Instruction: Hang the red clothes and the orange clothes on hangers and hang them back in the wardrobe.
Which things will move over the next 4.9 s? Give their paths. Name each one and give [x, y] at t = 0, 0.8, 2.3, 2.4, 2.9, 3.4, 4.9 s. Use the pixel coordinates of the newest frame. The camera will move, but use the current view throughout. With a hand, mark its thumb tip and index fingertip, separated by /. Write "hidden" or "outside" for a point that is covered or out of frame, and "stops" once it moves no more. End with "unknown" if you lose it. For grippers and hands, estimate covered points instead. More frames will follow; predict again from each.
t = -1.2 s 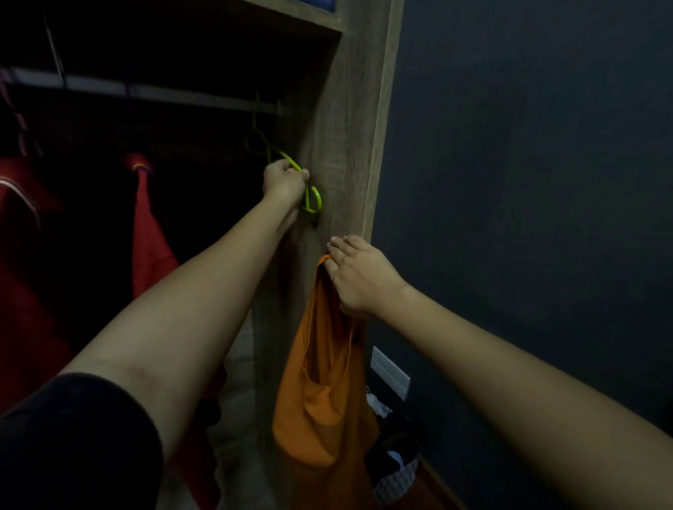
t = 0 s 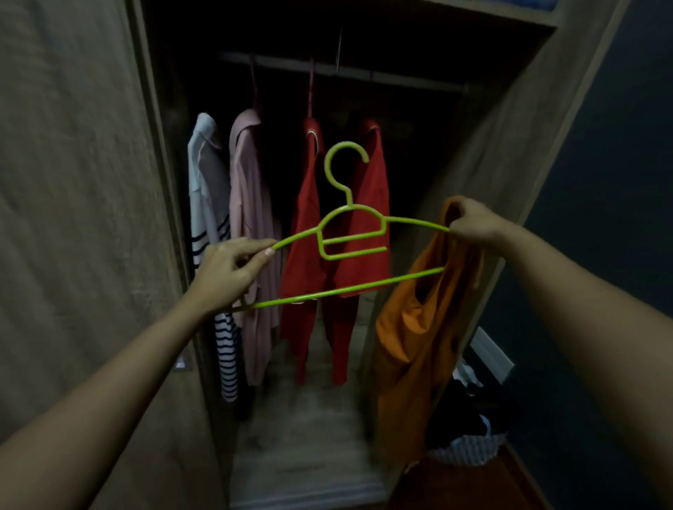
lime green plastic hanger: [351, 240] [381, 210] [368, 246] [365, 246] [359, 216] [399, 213] [425, 106]
orange T-shirt: [421, 336] [394, 404] [324, 394] [329, 396] [304, 367] [351, 342] [433, 191]
left hand: [272, 247]/[275, 238] [364, 332]/[355, 303] [312, 252]/[304, 247] [316, 255]/[307, 248] [280, 234]/[284, 232] [346, 236]/[334, 247] [381, 157]/[372, 124]
right hand: [454, 229]/[444, 222] [405, 171]/[410, 174] [418, 246]/[415, 273] [416, 244]/[414, 272] [443, 233]/[435, 245] [385, 225]/[388, 214] [412, 133]/[410, 125]

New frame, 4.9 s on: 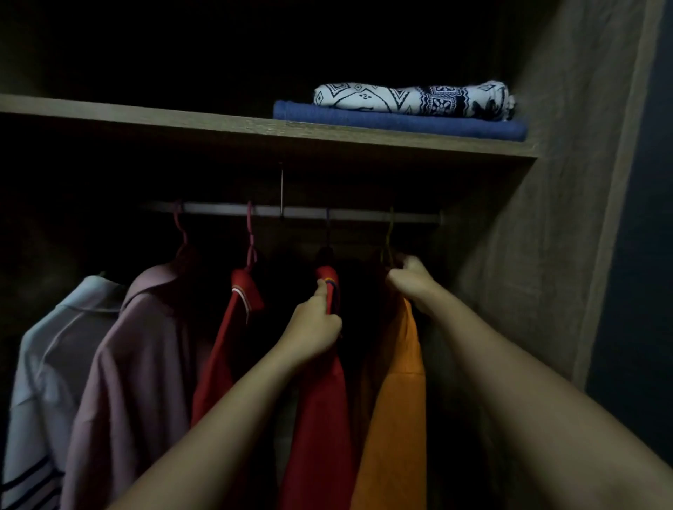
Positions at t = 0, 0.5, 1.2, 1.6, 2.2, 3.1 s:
orange T-shirt: [391, 410] [399, 447] outside stops
left hand: [330, 318]/[319, 272] [329, 317]/[294, 270] outside outside outside/[38, 494] outside/[406, 456]
right hand: [376, 278]/[376, 265] [378, 283]/[386, 252] outside outside outside outside

